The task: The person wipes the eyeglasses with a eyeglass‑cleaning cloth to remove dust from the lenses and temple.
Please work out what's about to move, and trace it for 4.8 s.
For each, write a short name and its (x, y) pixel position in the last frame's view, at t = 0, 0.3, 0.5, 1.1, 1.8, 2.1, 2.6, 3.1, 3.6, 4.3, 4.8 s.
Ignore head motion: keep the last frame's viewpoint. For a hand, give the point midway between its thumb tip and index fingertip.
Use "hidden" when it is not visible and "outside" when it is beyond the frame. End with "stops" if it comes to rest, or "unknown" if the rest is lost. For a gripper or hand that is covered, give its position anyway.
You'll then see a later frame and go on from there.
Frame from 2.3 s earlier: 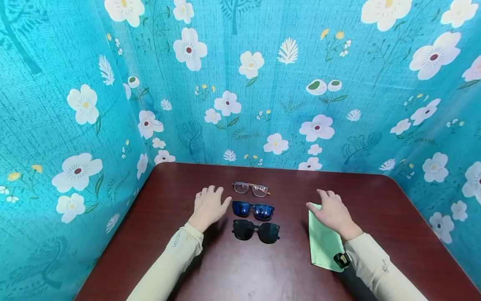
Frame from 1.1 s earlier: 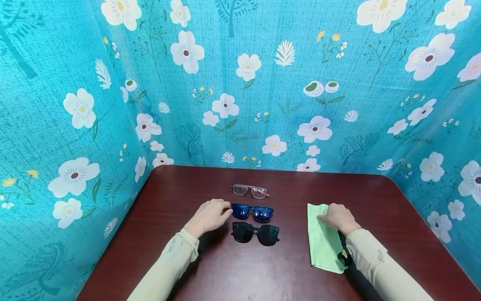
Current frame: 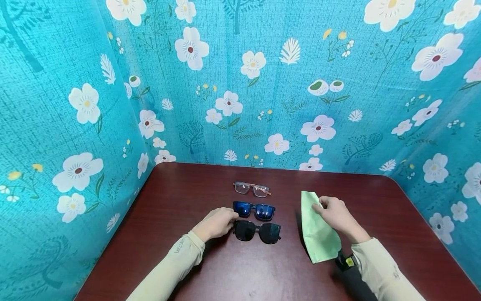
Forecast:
black sunglasses: (257, 232) (258, 232) (258, 232) (261, 232) (263, 231) (264, 229) (263, 225) (265, 215) (265, 211) (267, 209) (264, 206)
light green cleaning cloth: (319, 228) (316, 228) (315, 229) (315, 229) (315, 229) (314, 229) (312, 229) (311, 222) (309, 222) (297, 217) (286, 217)
left hand: (238, 224) (240, 228) (240, 228) (241, 227) (245, 225) (248, 225) (248, 223) (246, 214) (243, 211) (244, 208) (241, 204)
right hand: (322, 209) (320, 210) (319, 211) (319, 212) (319, 213) (318, 213) (317, 214) (316, 208) (313, 204) (300, 204) (290, 210)

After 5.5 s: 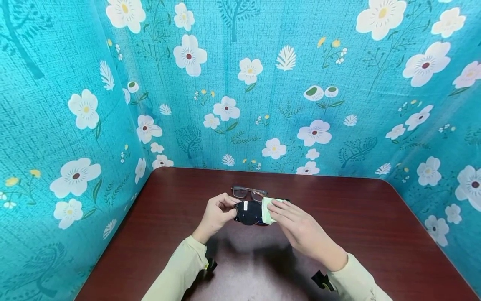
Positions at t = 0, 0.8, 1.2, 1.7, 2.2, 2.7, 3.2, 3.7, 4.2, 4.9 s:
black sunglasses: (263, 211) (260, 204) (263, 207) (261, 205) (263, 205) (266, 206) (266, 206) (269, 205) stops
light green cleaning cloth: (271, 212) (284, 220) (274, 210) (294, 223) (284, 221) (273, 207) (264, 210) (260, 212) (258, 209) (262, 209)
right hand: (277, 218) (286, 217) (279, 215) (291, 209) (285, 215) (277, 216) (268, 220) (263, 223) (262, 219) (266, 220)

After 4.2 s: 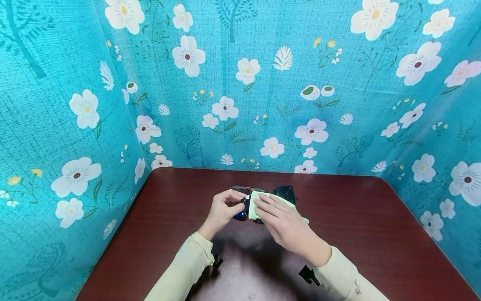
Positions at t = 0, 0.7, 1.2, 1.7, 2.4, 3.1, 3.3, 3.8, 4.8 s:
light green cleaning cloth: (257, 206) (261, 206) (256, 207) (259, 203) (295, 220) (292, 221) (293, 220) (295, 220) (299, 218)
left hand: (249, 203) (247, 202) (252, 202) (252, 202) (241, 200) stops
right hand: (262, 216) (266, 217) (260, 218) (263, 212) (293, 197) (296, 197) stops

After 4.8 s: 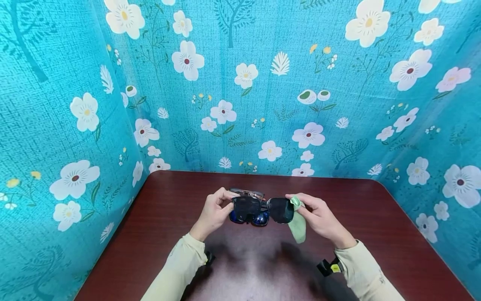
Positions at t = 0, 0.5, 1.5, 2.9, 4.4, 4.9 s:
light green cleaning cloth: (297, 220) (299, 226) (294, 213) (284, 218) (292, 219) (286, 227)
right hand: (294, 202) (294, 208) (295, 210) (294, 214) (299, 214) (292, 217)

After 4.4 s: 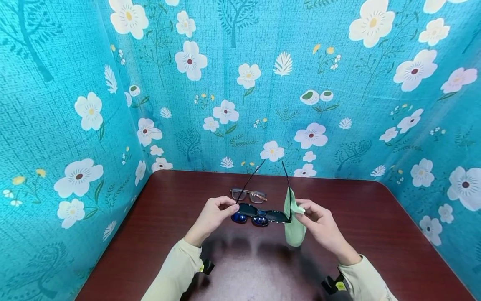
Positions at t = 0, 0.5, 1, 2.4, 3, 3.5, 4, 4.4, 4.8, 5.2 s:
black sunglasses: (264, 212) (263, 213) (265, 214) (266, 224) (266, 215) (267, 219) (267, 227) stops
light green cleaning cloth: (294, 220) (288, 228) (294, 229) (301, 217) (295, 224) (295, 223) (299, 217) (300, 214) stops
left hand: (242, 207) (242, 207) (247, 208) (250, 219) (247, 211) (250, 217) (250, 221) stops
right hand: (300, 214) (294, 217) (297, 218) (304, 198) (298, 208) (299, 205) (300, 196) (301, 190) (303, 187) (300, 186)

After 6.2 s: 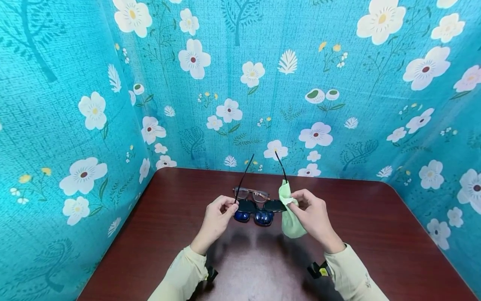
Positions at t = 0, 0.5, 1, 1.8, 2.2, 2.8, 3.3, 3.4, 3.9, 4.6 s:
black sunglasses: (261, 205) (255, 196) (260, 199) (266, 201) (266, 202) (268, 201) (268, 201) stops
light green cleaning cloth: (291, 212) (294, 214) (286, 218) (278, 218) (282, 219) (278, 218) (286, 218) (285, 218) (281, 219) (285, 218)
left hand: (242, 205) (239, 202) (242, 203) (248, 206) (249, 207) (250, 205) (251, 206) (251, 206) (252, 206) (255, 209)
right hand: (293, 201) (296, 199) (287, 202) (276, 211) (282, 209) (279, 209) (287, 206) (287, 206) (283, 208) (288, 207)

